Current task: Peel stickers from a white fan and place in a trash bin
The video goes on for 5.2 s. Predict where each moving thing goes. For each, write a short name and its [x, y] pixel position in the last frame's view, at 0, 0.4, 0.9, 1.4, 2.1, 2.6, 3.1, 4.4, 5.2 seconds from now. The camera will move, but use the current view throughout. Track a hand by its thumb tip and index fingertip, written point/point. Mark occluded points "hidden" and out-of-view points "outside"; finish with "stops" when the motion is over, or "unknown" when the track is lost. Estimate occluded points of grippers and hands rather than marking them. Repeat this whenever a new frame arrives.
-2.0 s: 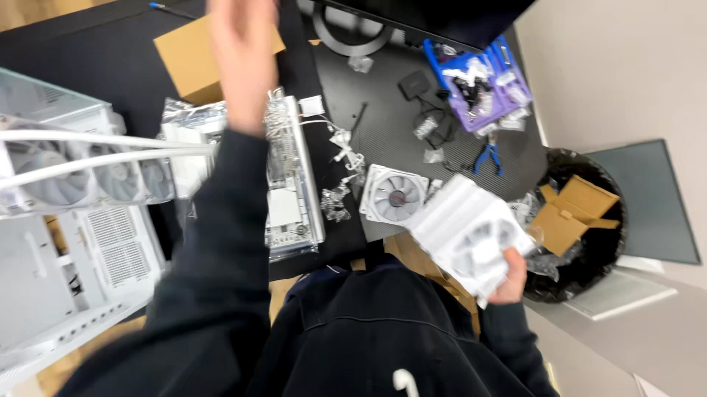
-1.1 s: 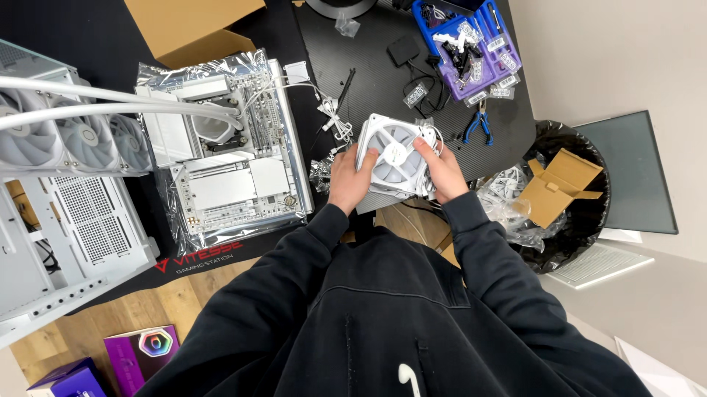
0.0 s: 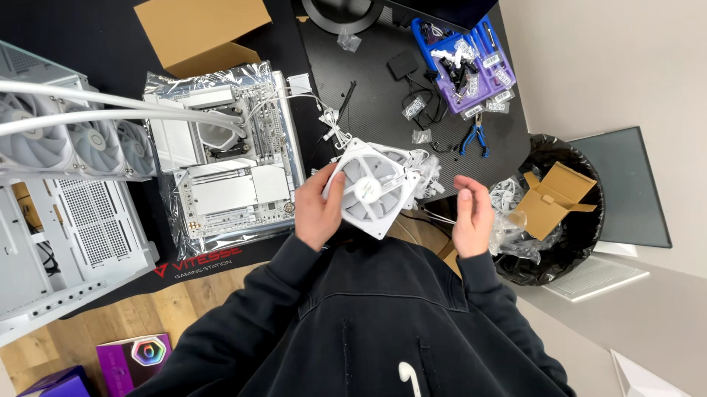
white case fan: [368, 190] [376, 211] [358, 221] [299, 271] [211, 350] [182, 367] [192, 340] [363, 344] outside
small white label sticker: hidden hidden [352, 229] hidden hidden [171, 374] hidden [238, 317] hidden
left hand: [343, 176]/[342, 165] [329, 201]/[329, 180] [360, 241]/[288, 204] [303, 293]/[229, 265] [204, 384]/[147, 337] outside/[91, 389] [160, 390]/[161, 389] [229, 318]/[231, 324] [506, 231]/[509, 225]
right hand: [467, 190]/[458, 177] [412, 255]/[410, 195] [386, 225]/[379, 198] [322, 281]/[318, 264] [238, 366]/[232, 333] [232, 359]/[233, 323] [239, 352]/[239, 320] [371, 365]/[389, 341] outside

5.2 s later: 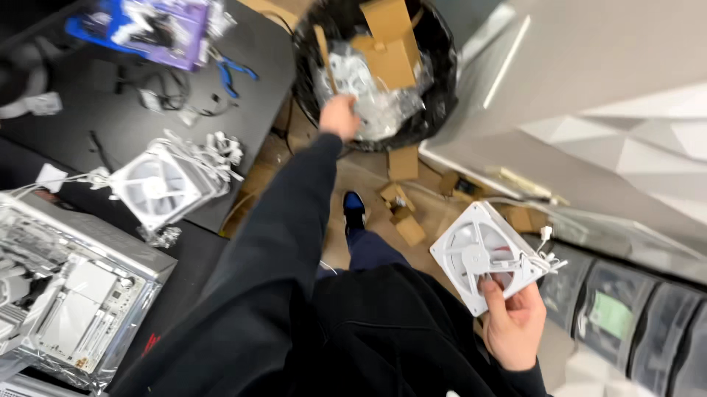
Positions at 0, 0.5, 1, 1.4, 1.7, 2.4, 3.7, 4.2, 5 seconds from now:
white case fan: [479, 258] [465, 250] [331, 284] outside outside outside [231, 281] [170, 245] [139, 286]
left hand: [354, 116]/[354, 108] [370, 63]/[369, 64] [316, 311]/[313, 279] outside outside outside [251, 322]/[220, 278] [137, 263]/[161, 248] [102, 312]/[145, 287]
right hand: [489, 279]/[501, 255] [473, 270]/[481, 244] [374, 302]/[355, 236] [267, 362]/[255, 363] outside/[199, 378] outside/[184, 389] [390, 88]/[402, 92] [288, 192]/[277, 184] [171, 354]/[167, 356]

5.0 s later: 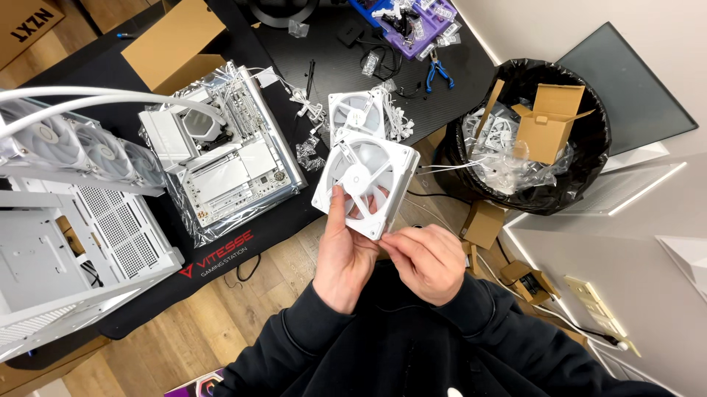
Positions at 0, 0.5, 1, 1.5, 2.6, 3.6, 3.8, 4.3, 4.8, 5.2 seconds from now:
white case fan: [362, 182] [357, 189] [363, 188] [363, 190] [376, 205] [418, 229] [423, 254] [410, 303] [389, 304] [383, 307]
left hand: [338, 183]/[355, 187] [332, 190]/[352, 192] [338, 189]/[356, 191] [344, 187]/[354, 192] [363, 201]/[370, 201] [386, 214]/[399, 218] [381, 218]/[396, 248] [403, 305]/[413, 293] [382, 308]/[392, 293] [369, 302]/[385, 295]
right hand: [385, 237]/[384, 236] [384, 236]/[384, 241] [387, 236]/[386, 245] [498, 197]/[500, 192] [523, 181]/[512, 180] [463, 229]/[453, 186] [462, 270]/[447, 240] [417, 326]/[425, 289] [397, 322]/[408, 287] [389, 326]/[404, 291]

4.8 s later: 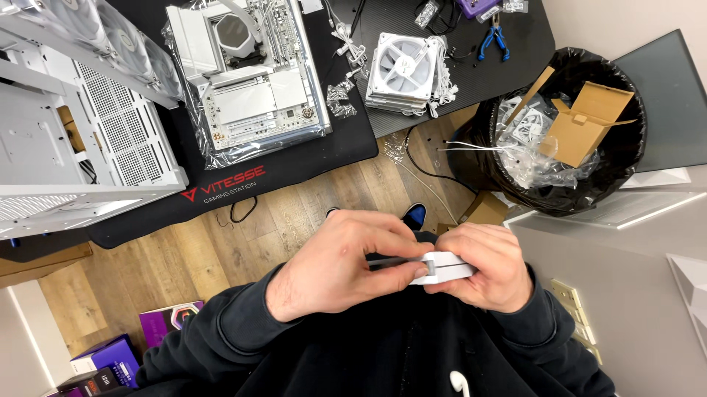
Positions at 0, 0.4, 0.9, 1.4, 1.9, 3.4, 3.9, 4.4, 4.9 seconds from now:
white case fan: [425, 267] [419, 269] [428, 257] [531, 244] [626, 311] [413, 193] [250, 255] [202, 267] [187, 286]
round clear film sticker: hidden hidden hidden [527, 260] [591, 331] [413, 193] [251, 254] [203, 266] [189, 224]
left hand: [425, 268]/[437, 255] [413, 259]/[431, 255] [421, 263]/[422, 256] [358, 138]/[358, 148] [495, 150]/[494, 152] [399, 195]/[401, 204] [235, 255]/[234, 271] [186, 273]/[185, 290] [168, 292]/[179, 301]
right hand: [428, 287]/[440, 255] [420, 289]/[438, 257] [422, 278]/[442, 251] [559, 263]/[559, 244] [638, 344]/[627, 341] [432, 205]/[439, 176] [254, 269]/[257, 257] [198, 243]/[212, 244] [193, 225]/[211, 224]

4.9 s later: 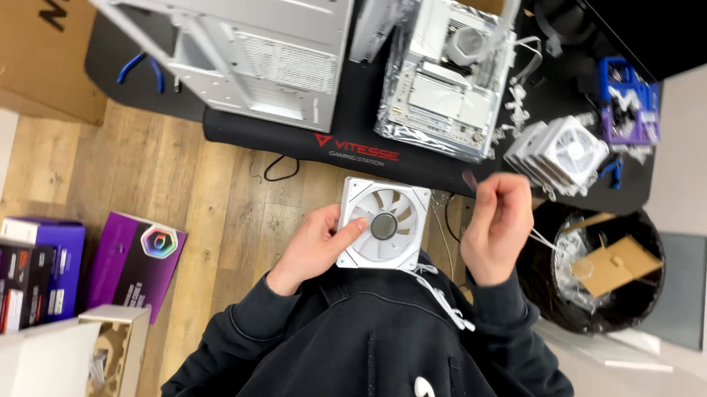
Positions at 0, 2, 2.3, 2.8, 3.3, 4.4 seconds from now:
white case fan: [383, 226] hidden [149, 94] stops
round clear film sticker: [471, 180] [450, 227] [440, 227] [546, 272] [628, 308] hidden
right hand: [495, 185]/[485, 191] [458, 220]/[456, 228] [448, 224]/[447, 233] [491, 233]/[483, 237] [636, 313]/[626, 312] [581, 281]/[582, 288]

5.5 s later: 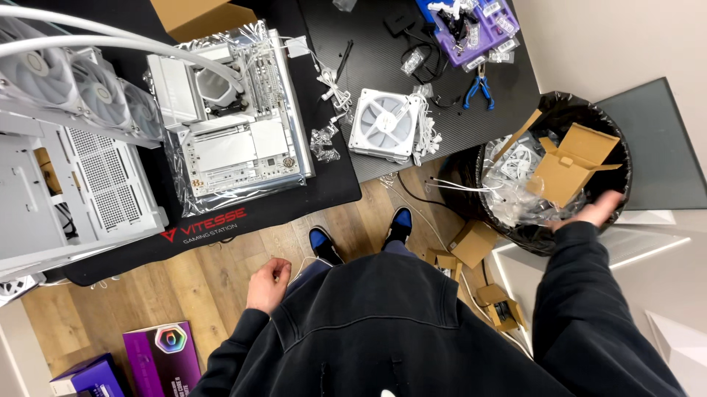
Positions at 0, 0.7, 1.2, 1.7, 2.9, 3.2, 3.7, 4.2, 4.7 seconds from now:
white case fan: [384, 122] [384, 122] [391, 120] [569, 185] [418, 261] [410, 283] [411, 292] stops
left hand: [288, 267]/[290, 270] [312, 252]/[312, 250] [312, 255]/[313, 253] [324, 251]/[326, 245] [415, 289]/[412, 288] [397, 297]/[414, 298] [399, 314]/[405, 315] [391, 295]/[394, 298] [392, 300]/[404, 295]
right hand: [596, 190]/[591, 204] [423, 183]/[441, 159] [391, 159]/[399, 87] [541, 198]/[557, 153] [449, 277]/[412, 239] [453, 293]/[401, 260] [462, 300]/[385, 289] [460, 285]/[367, 317] [464, 280]/[365, 311]

